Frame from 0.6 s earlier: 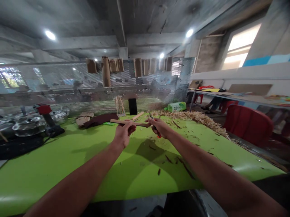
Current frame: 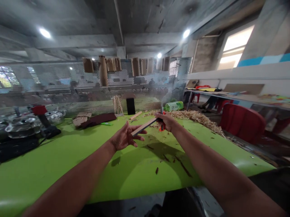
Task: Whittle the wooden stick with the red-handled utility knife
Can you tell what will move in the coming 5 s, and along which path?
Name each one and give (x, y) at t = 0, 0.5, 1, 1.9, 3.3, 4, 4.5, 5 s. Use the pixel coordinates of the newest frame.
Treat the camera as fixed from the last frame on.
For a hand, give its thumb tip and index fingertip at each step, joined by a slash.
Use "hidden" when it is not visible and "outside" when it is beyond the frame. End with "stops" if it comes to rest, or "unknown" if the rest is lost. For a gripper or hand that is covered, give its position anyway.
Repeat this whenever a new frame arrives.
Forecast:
flat wooden stick: (144, 127) (138, 128) (136, 127) (144, 131) (140, 129) (136, 128) (137, 128) (160, 141)
red-handled utility knife: (162, 119) (157, 118) (143, 128) (165, 115) (156, 119) (143, 128) (144, 127) (172, 115)
left hand: (132, 123)/(143, 127) (141, 131)/(141, 130) (142, 131)/(139, 129) (148, 135)/(148, 133) (144, 133)/(145, 132) (141, 132)/(139, 129) (143, 133)/(143, 131) (157, 145)/(157, 141)
right hand: (154, 114)/(157, 116) (149, 117)/(151, 122) (145, 129)/(144, 130) (164, 119)/(163, 119) (156, 121)/(155, 123) (145, 129)/(146, 130) (148, 124)/(148, 126) (171, 117)/(170, 118)

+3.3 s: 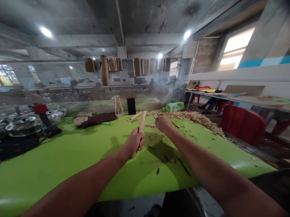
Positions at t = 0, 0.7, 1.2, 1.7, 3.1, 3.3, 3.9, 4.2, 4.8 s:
flat wooden stick: (141, 130) (137, 128) (138, 129) (161, 142) (140, 133) (154, 140) (140, 134) (140, 135) (138, 132)
red-handled utility knife: (157, 119) (143, 129) (144, 127) (173, 116) (149, 122) (165, 117) (148, 124) stops
left hand: (145, 133)/(146, 132) (142, 132)/(139, 129) (144, 134)/(144, 131) (158, 145)/(157, 142) (148, 136)/(147, 133) (155, 141)/(153, 135) (144, 134)/(144, 132) (146, 135)/(146, 132) (143, 132)/(143, 133)
right hand: (157, 122)/(155, 123) (145, 129)/(146, 130) (149, 125)/(149, 126) (171, 117)/(171, 118) (153, 122)/(153, 123) (164, 120)/(163, 121) (151, 125)/(149, 126) (153, 123)/(152, 124) (150, 125)/(149, 125)

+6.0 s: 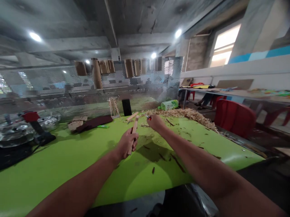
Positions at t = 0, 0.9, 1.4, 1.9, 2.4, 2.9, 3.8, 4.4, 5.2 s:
flat wooden stick: (133, 134) (140, 132) (137, 129) (139, 133) (133, 128) (136, 132) (142, 132) (133, 128) (141, 133)
red-handled utility knife: (149, 118) (156, 116) (149, 125) (149, 123) (141, 126) (146, 121) (157, 115) (141, 127) (160, 114)
left hand: (138, 133)/(138, 128) (144, 136)/(143, 130) (141, 135)/(139, 126) (143, 136)/(141, 137) (135, 130)/(135, 130) (138, 133)/(139, 136) (143, 136)/(144, 134) (138, 133)/(135, 133) (144, 137)/(145, 134)
right hand: (149, 120)/(148, 121) (156, 120)/(156, 121) (142, 117)/(141, 122) (143, 116)/(141, 121) (143, 127)/(142, 129) (147, 123)/(146, 124) (157, 119)/(156, 120) (143, 127)/(143, 129) (161, 117)/(160, 118)

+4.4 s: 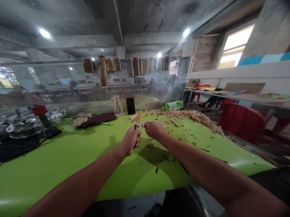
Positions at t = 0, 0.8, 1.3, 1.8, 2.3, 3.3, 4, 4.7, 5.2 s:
flat wooden stick: (137, 127) (145, 132) (137, 127) (150, 132) (137, 127) (147, 132) (137, 132) (142, 135) (136, 132)
red-handled utility knife: (145, 126) (165, 114) (144, 127) (160, 118) (144, 127) (168, 113) (150, 120) (152, 120) (144, 126)
left hand: (142, 132)/(139, 132) (148, 136)/(149, 133) (141, 132)/(140, 131) (150, 137)/(151, 134) (141, 132)/(141, 130) (148, 136)/(149, 133) (143, 132)/(141, 131) (147, 135)/(146, 135) (140, 130)/(139, 132)
right hand: (147, 126)/(146, 128) (165, 117)/(164, 118) (147, 127)/(146, 129) (160, 120)/(159, 121) (146, 128)/(145, 130) (167, 117)/(167, 118) (145, 121)/(145, 123) (153, 122)/(153, 124) (146, 128)/(145, 130)

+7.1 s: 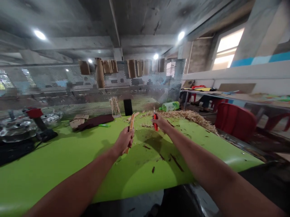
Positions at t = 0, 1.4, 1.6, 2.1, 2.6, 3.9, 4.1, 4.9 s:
red-handled utility knife: (155, 121) (150, 118) (149, 116) (144, 124) (141, 127) stops
right hand: (150, 120)/(152, 118) (146, 117)/(149, 117) (146, 114)/(149, 117) (141, 126)/(144, 127) (143, 127)/(144, 129) (144, 125)/(146, 127) (144, 124)/(146, 125) (144, 126)/(145, 128)

